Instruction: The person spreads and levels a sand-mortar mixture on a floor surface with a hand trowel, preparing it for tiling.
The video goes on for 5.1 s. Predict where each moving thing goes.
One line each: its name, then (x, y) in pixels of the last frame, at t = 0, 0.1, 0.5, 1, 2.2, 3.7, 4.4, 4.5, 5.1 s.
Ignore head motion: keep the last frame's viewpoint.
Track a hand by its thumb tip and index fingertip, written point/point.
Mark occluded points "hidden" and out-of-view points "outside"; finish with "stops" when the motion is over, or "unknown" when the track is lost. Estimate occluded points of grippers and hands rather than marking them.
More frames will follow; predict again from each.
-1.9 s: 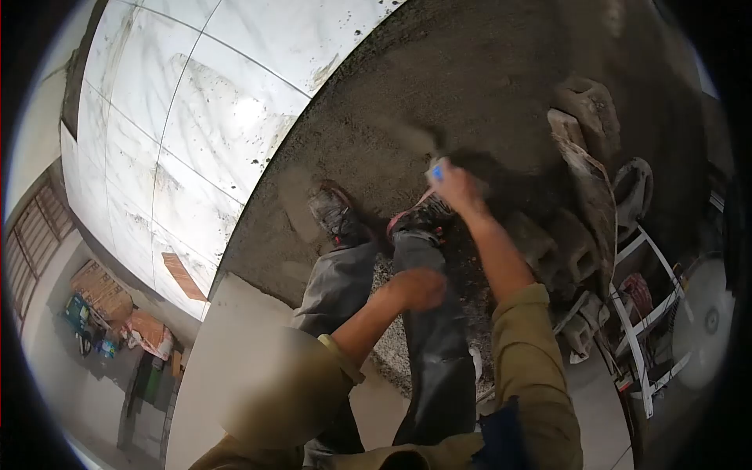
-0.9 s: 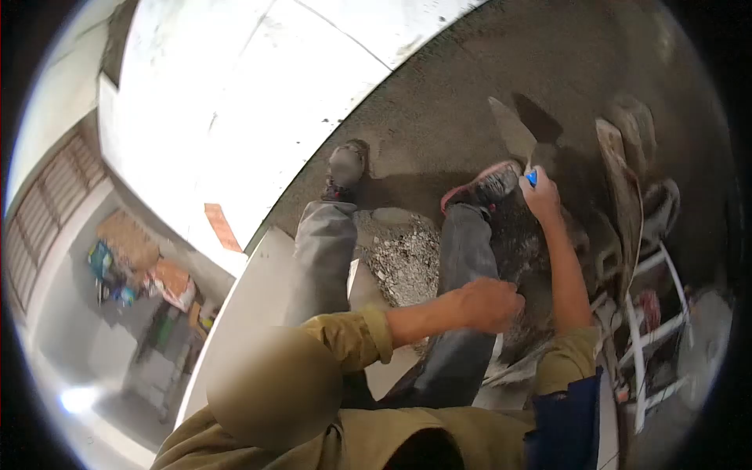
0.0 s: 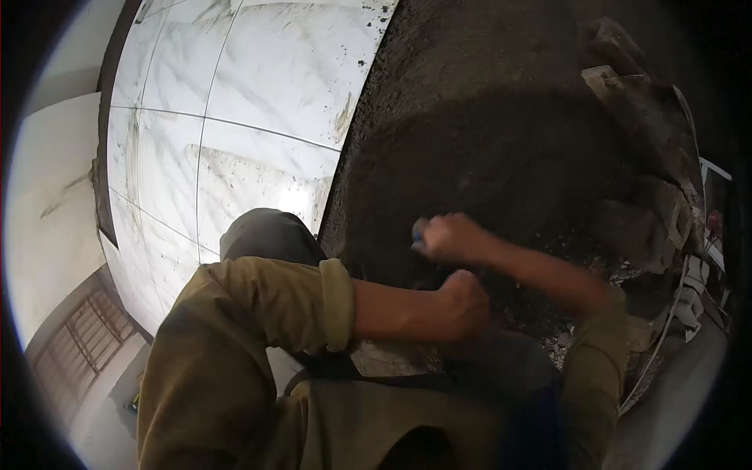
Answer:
trowel with blue handle: (416, 233) (406, 228) (473, 216) (498, 232) (582, 193) (475, 201) (502, 255) (471, 260) (499, 247)
left hand: (459, 325)/(453, 321) (440, 315)/(438, 310) (463, 322)/(466, 315) (455, 330)/(453, 324) (452, 304)/(454, 301) (447, 329)/(450, 319) (406, 333)/(416, 327) (410, 339)/(421, 332) (406, 328)/(409, 321)
right hand: (421, 248)/(429, 232) (413, 242)/(422, 227) (477, 237)/(487, 222) (501, 259)/(511, 245) (567, 213)/(580, 215) (467, 228)/(479, 224) (483, 272)/(490, 276) (468, 276)/(477, 278) (501, 260)/(492, 267)

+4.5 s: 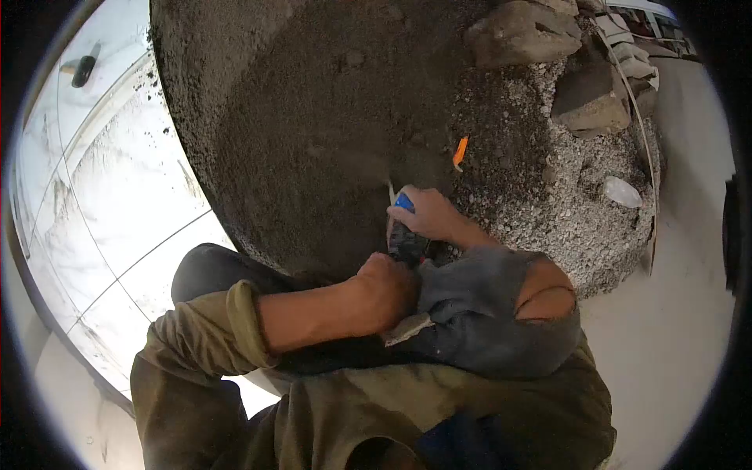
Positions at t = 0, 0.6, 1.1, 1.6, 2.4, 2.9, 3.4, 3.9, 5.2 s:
trowel with blue handle: (391, 188) (405, 154) (315, 140) (229, 53) (146, 71) (145, 14) (187, 46) outside (217, 55)
left hand: (391, 307)/(398, 291) (380, 300)/(379, 291) (367, 311)/(373, 298) (379, 221)/(385, 209) (329, 227)/(331, 219) (301, 204)/(309, 193) (316, 203)/(322, 197) (284, 179)/(281, 178) (281, 172)/(283, 166)
right hand: (399, 204)/(413, 198) (417, 163)/(418, 175) (332, 161)/(356, 147) (247, 64)/(261, 41) (157, 65)/(158, 48) (148, 3)/outside (198, 60)/(217, 36) (174, 5)/outside (228, 65)/(241, 47)

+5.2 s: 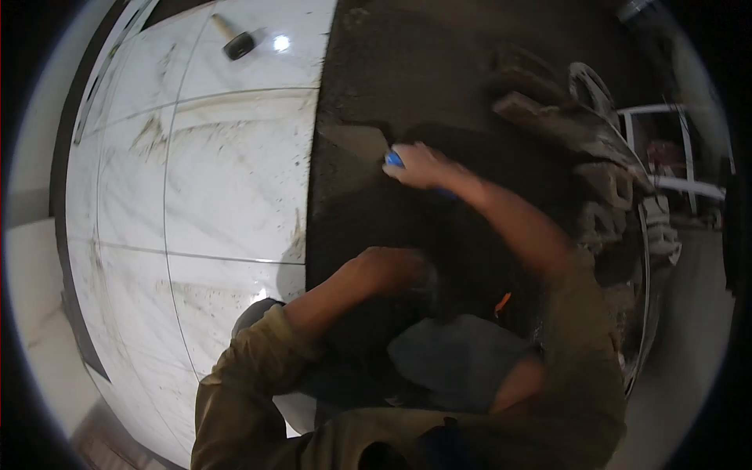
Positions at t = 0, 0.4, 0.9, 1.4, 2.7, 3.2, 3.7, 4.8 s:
trowel with blue handle: (381, 150) (428, 99) (414, 85) (497, 159) (525, 218) (453, 208) (449, 159) (438, 210)
left hand: (408, 287)/(406, 280) (384, 282)/(388, 277) (393, 279)/(395, 269) (395, 278)/(402, 267) (407, 285)/(421, 275) (407, 291)/(412, 286) (399, 284)/(402, 279) (416, 304)/(419, 295)
right hand: (389, 169)/(399, 154) (426, 122)/(440, 108) (411, 102)/(427, 98) (483, 162)/(486, 174) (520, 217)/(517, 228) (458, 215)/(458, 225) (448, 181)/(462, 178) (439, 232)/(450, 229)

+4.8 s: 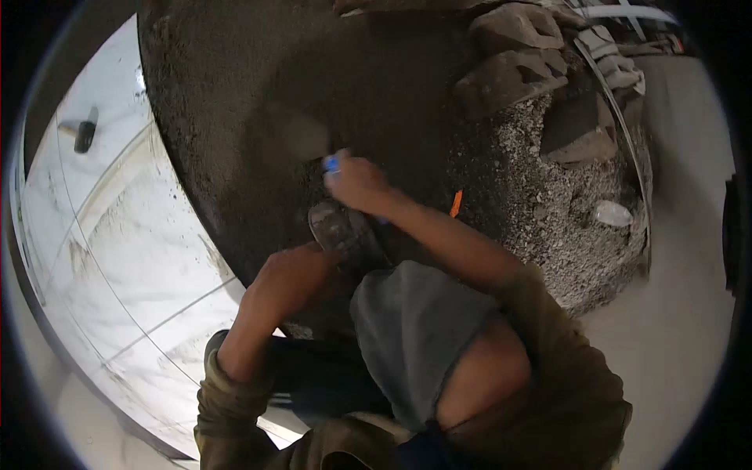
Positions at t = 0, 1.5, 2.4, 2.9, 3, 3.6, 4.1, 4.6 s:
trowel with blue handle: (320, 153) (357, 216) (293, 226) (259, 184) (246, 130) (297, 145) (260, 113) (283, 148)
left hand: (326, 276)/(329, 262) (483, 336)/(477, 339) (475, 345)/(469, 343) (501, 328)/(489, 326) (551, 349)/(534, 351) (507, 326)/(484, 316) (430, 432)/(422, 401) outside
right hand: (332, 175)/(347, 163) (376, 203)/(369, 195) (316, 243)/(317, 221) (275, 179)/(273, 162) (262, 139)/(265, 123) (283, 156)/(302, 152) (262, 120)/(285, 122) (267, 147)/(267, 159)

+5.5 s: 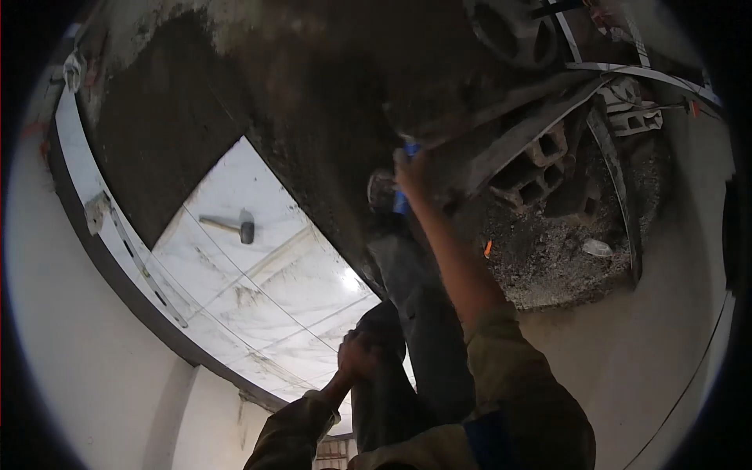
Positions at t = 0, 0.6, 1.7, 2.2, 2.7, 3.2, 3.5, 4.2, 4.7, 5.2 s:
trowel with blue handle: (407, 143) (433, 83) (246, 109) (326, 159) (369, 123) (399, 65) (349, 141) (287, 219) (296, 223) (265, 185)
hollow concrete block: (422, 115) (422, 115) (422, 115) (422, 115) (424, 116) (451, 56) (457, 49) stops
left hand: (378, 349)/(377, 339) (191, 226)/(214, 229) unknown
right hand: (401, 149)/(404, 152) (413, 93)/(426, 87) (225, 106)/(232, 120) (315, 159)/(304, 160) (358, 114)/(350, 113) (389, 58)/(378, 62) (340, 130)/(341, 141) (275, 214)/(264, 213) (287, 214)/(275, 215) (258, 176)/(244, 179)

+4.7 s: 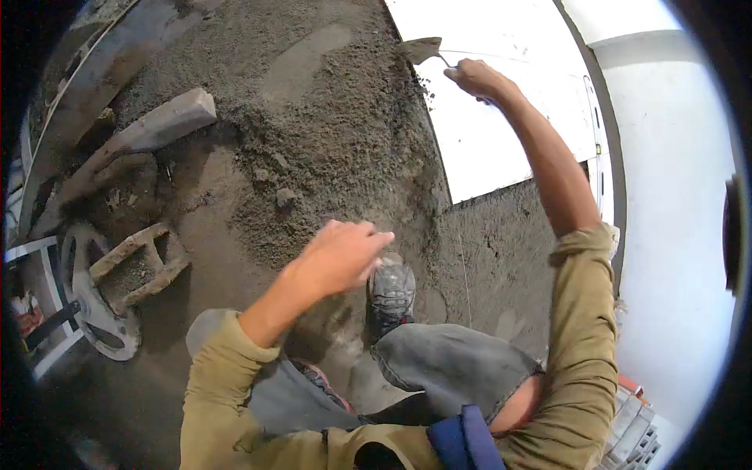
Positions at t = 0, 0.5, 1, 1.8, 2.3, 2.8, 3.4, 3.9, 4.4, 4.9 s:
trowel with blue handle: (439, 55) (465, 125) (466, 151) (486, 171) (486, 197) (495, 205) (483, 169) (431, 200) (455, 73) (489, 194)
left hand: (376, 261)/(390, 235) (476, 367)/(473, 364) (466, 366)/(455, 371) (462, 366)/(453, 366) (463, 367)/(453, 367) (463, 366)/(450, 366) (462, 370)/(449, 369) (462, 365)/(444, 365) (456, 347)/(456, 353) (464, 362)/(450, 368)
right hand: (448, 72)/(463, 83) (472, 142)/(489, 151) (486, 171)/(499, 172) (513, 175)/(513, 160) (517, 188)/(508, 173) (520, 186)/(516, 180) (514, 150)/(523, 154) (411, 222)/(425, 228) (454, 102)/(461, 98) (478, 225)/(486, 216)

